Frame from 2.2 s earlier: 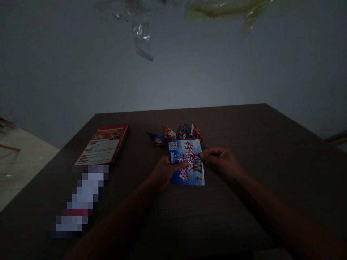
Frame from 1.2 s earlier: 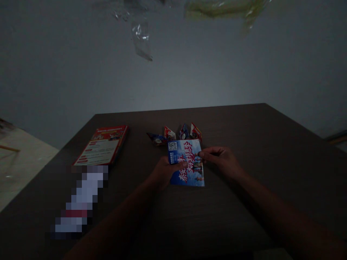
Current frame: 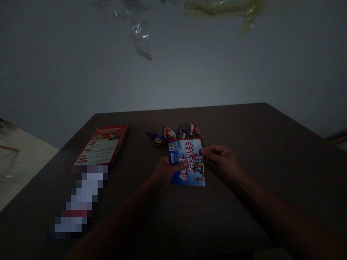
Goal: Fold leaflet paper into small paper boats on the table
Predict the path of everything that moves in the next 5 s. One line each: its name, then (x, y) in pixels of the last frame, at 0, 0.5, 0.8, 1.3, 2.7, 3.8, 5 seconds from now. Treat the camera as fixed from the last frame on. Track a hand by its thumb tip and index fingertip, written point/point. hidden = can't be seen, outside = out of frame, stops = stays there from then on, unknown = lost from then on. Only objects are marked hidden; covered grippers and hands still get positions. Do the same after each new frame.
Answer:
left hand: (189, 163)/(189, 158) (191, 165)/(190, 159) (193, 166)/(193, 161) (192, 165)/(192, 160) (192, 166)/(193, 161) (191, 164)/(190, 160) (181, 153)/(181, 152)
right hand: (202, 152)/(201, 153) (202, 151)/(204, 153) (204, 153)/(207, 153) (203, 151)/(205, 152) (205, 148)/(206, 148) (202, 151)/(201, 151) (204, 157)/(199, 146)

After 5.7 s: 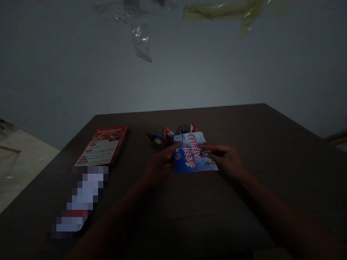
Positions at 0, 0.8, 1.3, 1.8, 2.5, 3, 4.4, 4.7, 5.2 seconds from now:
blue printed leaflet: (192, 152) (191, 160) (190, 151) (191, 148) (192, 166) (190, 167) stops
right hand: (205, 158)/(203, 149) (201, 168)/(195, 158) unknown

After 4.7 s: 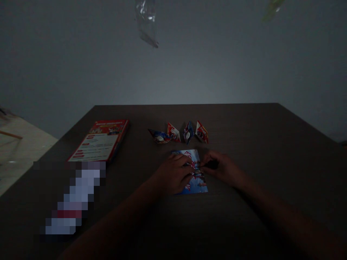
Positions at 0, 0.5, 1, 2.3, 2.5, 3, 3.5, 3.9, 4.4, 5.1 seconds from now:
blue printed leaflet: (192, 171) (191, 172) (191, 171) (193, 159) (193, 166) (196, 179) (195, 182) (197, 180) (196, 175) (196, 176)
left hand: (192, 177)/(195, 173) (192, 177)/(195, 173) (193, 180)/(195, 173) (191, 169)/(195, 168) (182, 161)/(189, 157) (193, 167)/(194, 171) (195, 166)/(196, 168) (194, 166)/(197, 168) (191, 163)/(194, 164) (191, 163)/(193, 166)
right hand: (202, 169)/(204, 164) (205, 186)/(198, 154) (211, 199)/(196, 149) (206, 168)/(199, 167) (209, 167)/(204, 169) (212, 169)/(212, 175) (210, 171)/(209, 174) (210, 172)/(210, 172) (206, 165)/(205, 161) (207, 165)/(205, 162)

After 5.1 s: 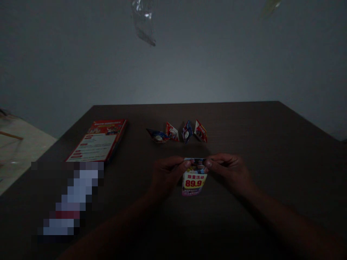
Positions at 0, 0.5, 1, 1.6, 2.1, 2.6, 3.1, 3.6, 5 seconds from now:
blue printed leaflet: (194, 176) (194, 177) (193, 179) (193, 175) (191, 182) (192, 184) (192, 182) (185, 170) (195, 178)
left hand: (189, 163)/(191, 166) (189, 163)/(190, 165) (188, 161)/(189, 163) (188, 157)/(188, 159) (193, 161)/(193, 164) (194, 159)/(193, 163) (195, 158)/(192, 164) (185, 147)/(185, 153) (192, 154)/(193, 160)
right hand: (205, 165)/(204, 162) (206, 164)/(203, 162) (205, 165)/(202, 162) (205, 160)/(203, 161) (196, 163)/(197, 166) (195, 165)/(196, 169) (193, 164)/(194, 168) (196, 166)/(197, 171) (193, 159)/(194, 167)

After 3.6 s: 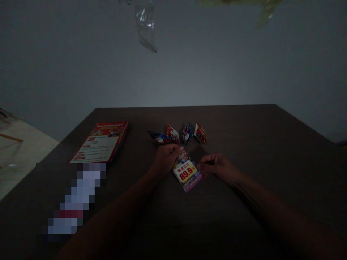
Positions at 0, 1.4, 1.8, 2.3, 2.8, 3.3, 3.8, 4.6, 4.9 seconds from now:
blue printed leaflet: (186, 170) (196, 178) (197, 179) (197, 171) (205, 175) (200, 171) (196, 162) (193, 158) (195, 157)
left hand: (186, 148)/(185, 154) (193, 155)/(193, 160) (193, 155)/(193, 160) (182, 150)/(184, 154) (186, 167)/(191, 161) (187, 163)/(188, 161) (185, 162)/(182, 165) (185, 163)/(180, 167) (185, 162)/(182, 162)
right hand: (196, 166)/(197, 171) (194, 160)/(194, 168) (193, 160)/(193, 167) (201, 159)/(200, 161) (203, 161)/(203, 165) (208, 150)/(206, 153) (204, 175)/(200, 163) (199, 177)/(195, 175) (200, 173)/(194, 172)

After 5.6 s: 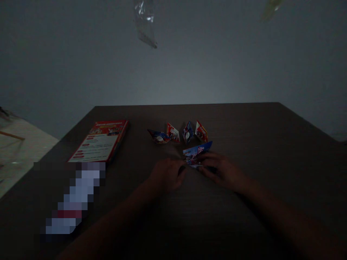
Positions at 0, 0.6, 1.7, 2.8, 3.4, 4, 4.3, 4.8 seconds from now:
left hand: (185, 171)/(187, 166) (185, 169)/(184, 168) (199, 179)/(196, 160) (199, 178)/(194, 160) stops
right hand: (201, 170)/(196, 169) (201, 163)/(203, 168) (204, 157)/(205, 160) stops

